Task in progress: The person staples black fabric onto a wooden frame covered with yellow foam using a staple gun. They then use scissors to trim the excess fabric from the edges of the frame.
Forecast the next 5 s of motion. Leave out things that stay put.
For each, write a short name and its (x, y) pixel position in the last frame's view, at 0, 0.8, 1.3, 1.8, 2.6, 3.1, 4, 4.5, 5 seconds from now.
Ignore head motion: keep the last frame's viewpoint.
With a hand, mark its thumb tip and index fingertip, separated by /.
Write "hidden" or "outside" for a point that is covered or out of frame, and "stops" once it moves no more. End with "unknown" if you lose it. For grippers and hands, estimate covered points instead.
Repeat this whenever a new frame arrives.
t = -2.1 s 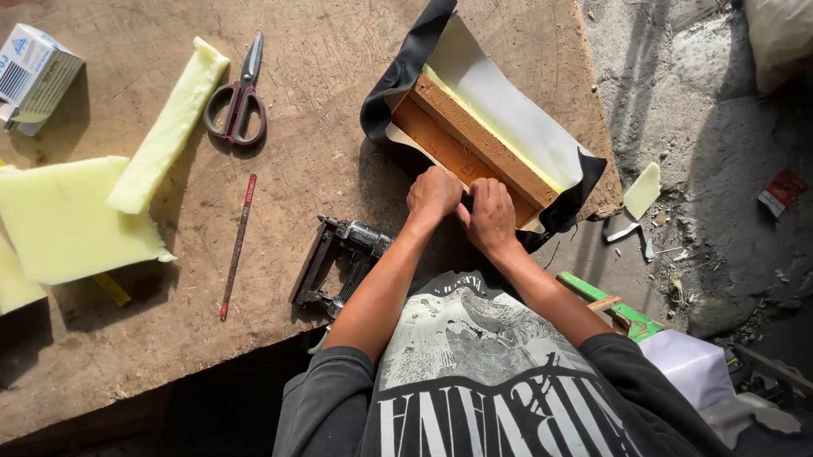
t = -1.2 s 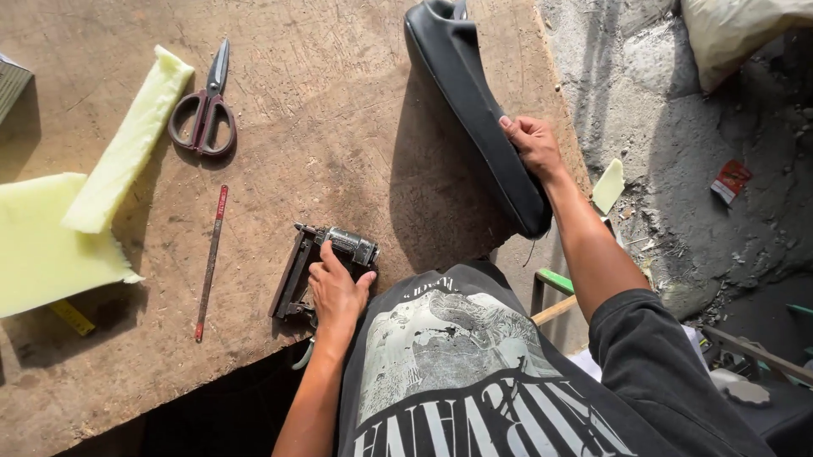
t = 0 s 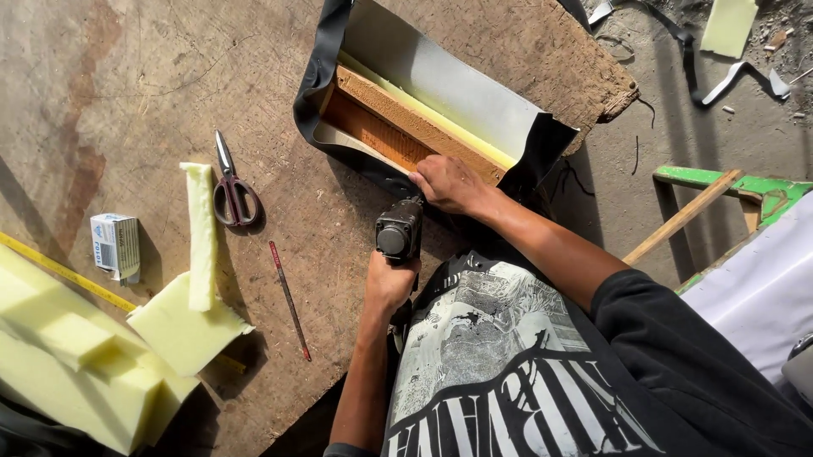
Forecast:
wooden frame with foam and black fabric: (426, 114) (421, 120) (426, 122) (453, 147) (453, 155) (460, 147) (457, 153) (455, 154) (460, 166)
pneumatic staple gun: (399, 241) (439, 264) (454, 284) (388, 297) (357, 251) (390, 245) (328, 256) (358, 261) (362, 310)
left hand: (413, 264)/(418, 274) (452, 293)/(451, 292) (464, 314)/(458, 303) (404, 323)/(385, 298) (370, 270)/(373, 269) (404, 269)/(409, 272) (339, 278)/(345, 282) (361, 287)/(362, 289) (362, 341)/(364, 327)
right hand: (410, 180)/(427, 182) (444, 209)/(459, 203) (455, 210)/(466, 205) (363, 196)/(379, 182) (369, 182)/(398, 183) (368, 184)/(392, 183) (361, 203)/(371, 201) (358, 203)/(369, 201) (397, 261)/(408, 253)

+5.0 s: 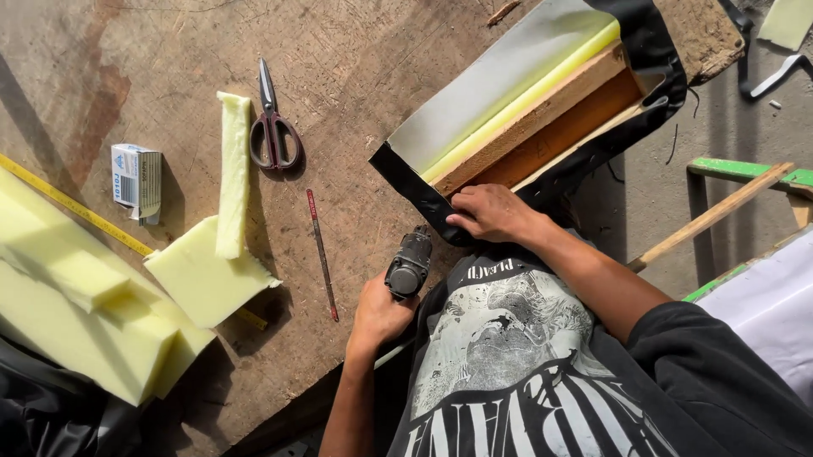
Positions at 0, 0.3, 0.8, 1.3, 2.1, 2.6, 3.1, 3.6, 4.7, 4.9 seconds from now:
wooden frame with foam and black fabric: (533, 121) (531, 126) (529, 125) (521, 125) (484, 306) (455, 273) (416, 297) (356, 227) (417, 154) (406, 150)
pneumatic staple gun: (409, 269) (419, 276) (437, 275) (374, 249) (331, 218) stops
left hand: (413, 299)/(412, 287) (423, 303)/(415, 294) (442, 302)/(436, 294) (390, 274)/(361, 249) (487, 305)/(467, 154) (411, 322)/(382, 296) (375, 314)/(379, 292) (286, 260)/(307, 232) (382, 151)/(369, 144) (384, 149)/(379, 143)
right hand: (450, 221)/(461, 213) (452, 212)/(461, 213) (448, 210)/(458, 208) (661, 83)/(742, 65) (555, 419)/(556, 368) (487, 253)/(492, 250) (438, 293)/(400, 251) (369, 241)/(343, 214) (386, 147)/(379, 128) (395, 147)/(386, 136)

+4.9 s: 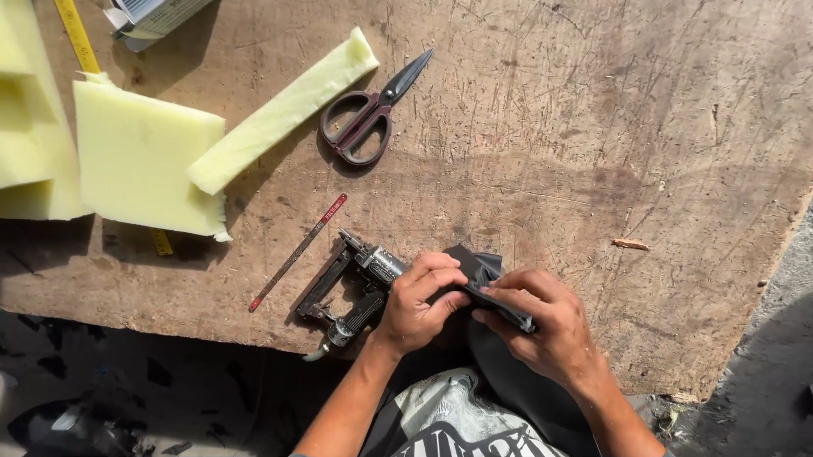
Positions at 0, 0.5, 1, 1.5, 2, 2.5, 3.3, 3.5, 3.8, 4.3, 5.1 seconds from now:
wooden frame with foam and black fabric: (489, 324) (497, 313) (505, 317) (491, 347) (470, 362) (539, 379) (537, 383) (536, 385) (537, 383) (536, 386) (519, 366)
pneumatic staple gun: (352, 289) (352, 289) (352, 289) (352, 289) (352, 295) (330, 359) (377, 338) (373, 332) (375, 322) (368, 314) (336, 282)
left hand: (467, 292)/(467, 280) (474, 280)/(469, 269) (494, 280)/(484, 274) (468, 270)/(458, 281) (375, 318)/(354, 275) (357, 383)/(331, 367) (363, 367)/(367, 351) (358, 364)/(361, 347) (366, 360)/(364, 348) (361, 353)/(354, 339) (384, 316)/(366, 280)
right hand: (482, 310)/(485, 295) (495, 278)/(498, 292) (516, 260)/(524, 293) (480, 261)/(485, 286) (444, 293)/(453, 314) (427, 292)/(446, 300) (426, 287)/(445, 297) (429, 287)/(446, 300) (429, 286)/(446, 298) (437, 286)/(449, 301) (638, 398)/(655, 396)

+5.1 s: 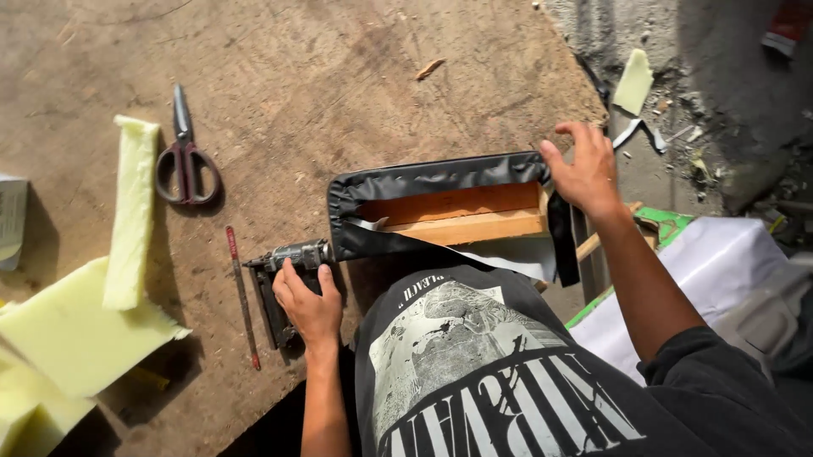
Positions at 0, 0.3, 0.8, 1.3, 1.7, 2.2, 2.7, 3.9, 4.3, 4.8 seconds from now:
wooden frame with foam and black fabric: (451, 216) (457, 209) (465, 142) (582, 69) (563, 82) (549, 84) (527, 90) (406, 105) (380, 108) (387, 102)
pneumatic staple gun: (286, 286) (298, 278) (298, 278) (298, 278) (298, 278) (298, 278) (298, 278) (298, 278) (298, 278) (302, 272)
left hand: (326, 272)/(289, 259) (358, 220)/(326, 200) (325, 152)/(312, 184) (610, 76)/outside (575, 68)/(580, 60) (555, 57)/(563, 48) (546, 44)/(535, 56) (534, 129)/(521, 126) (474, 155)/(465, 145) (331, 285)/(284, 273)
right hand: (534, 151)/(547, 140) (581, 196)/(577, 174) (586, 116)/(599, 90) (598, 79)/(597, 64) (612, 73)/(590, 72) (608, 64)/(590, 70) (587, 55)/(582, 59) (519, 163)/(531, 121) (478, 180)/(483, 99) (457, 194)/(485, 135)

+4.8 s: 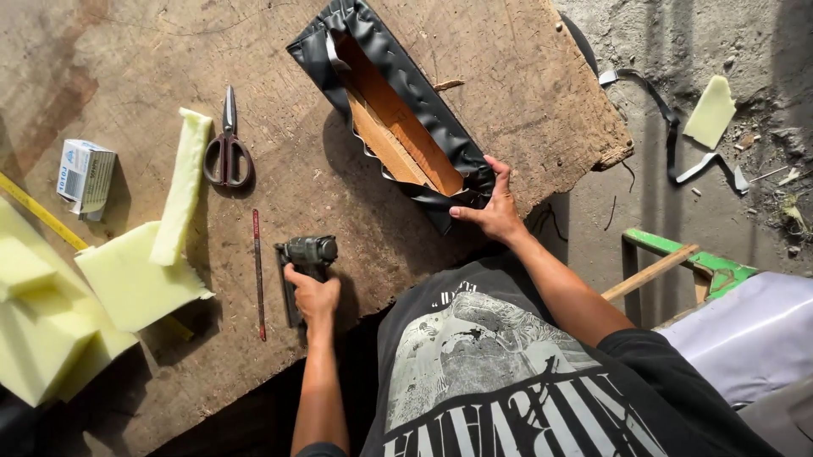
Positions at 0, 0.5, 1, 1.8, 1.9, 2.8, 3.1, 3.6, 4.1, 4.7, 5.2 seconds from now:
wooden frame with foam and black fabric: (391, 117) (386, 118) (381, 119) (400, 126) (403, 118) (392, 112) (403, 102) (409, 98) (444, 112) (431, 126) (405, 158)
pneumatic staple gun: (306, 267) (429, 270) (442, 270) (333, 252) (333, 252) (333, 252) (333, 252) (333, 252) (333, 252) (333, 252) (327, 248)
left hand: (330, 283)/(290, 265) (438, 294)/(432, 292) (452, 291)/(443, 290) (397, 149)/(388, 169) (397, 164)/(393, 172) (399, 125)/(399, 163) (405, 115)/(409, 128) (406, 92)/(381, 67) (426, 70)/(423, 66) (408, 85)/(405, 87) (374, 246)/(319, 232)
right hand: (452, 210)/(488, 155) (450, 212)/(484, 159) (450, 213)/(479, 164) (418, 120)/(437, 75) (380, 102)/(406, 70) (414, 93)/(409, 76) (419, 138)/(422, 124) (421, 92)/(447, 108) (445, 84)/(468, 104) (436, 105)/(455, 125) (401, 163)/(421, 170)

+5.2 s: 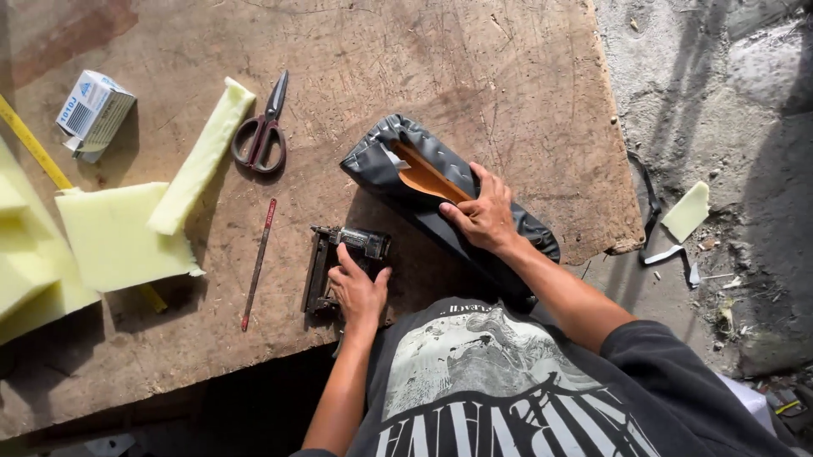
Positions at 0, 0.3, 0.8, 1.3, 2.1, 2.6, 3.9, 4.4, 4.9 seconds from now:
wooden frame with foam and black fabric: (447, 203) (439, 200) (442, 198) (445, 199) (457, 181) (483, 154) (440, 183) (432, 201) (377, 243)
pneumatic staple gun: (340, 264) (349, 262) (402, 257) (421, 289) (385, 282) (385, 282) (474, 303) (432, 345) (251, 341)
left hand: (387, 273)/(337, 246) (366, 289)/(334, 263) (411, 300)/(407, 284) (432, 328)/(425, 307) (531, 238)/(524, 216) (431, 232)/(394, 209) (467, 327)/(457, 317) (449, 352)/(443, 343) (123, 226)/(119, 218)
right hand: (443, 208)/(458, 217) (422, 213)/(441, 220) (422, 214)/(440, 220) (437, 215)/(456, 221) (514, 221)/(515, 231) (539, 180)/(546, 207) (456, 234)/(479, 245) (499, 242)/(490, 246) (342, 338)/(333, 283)

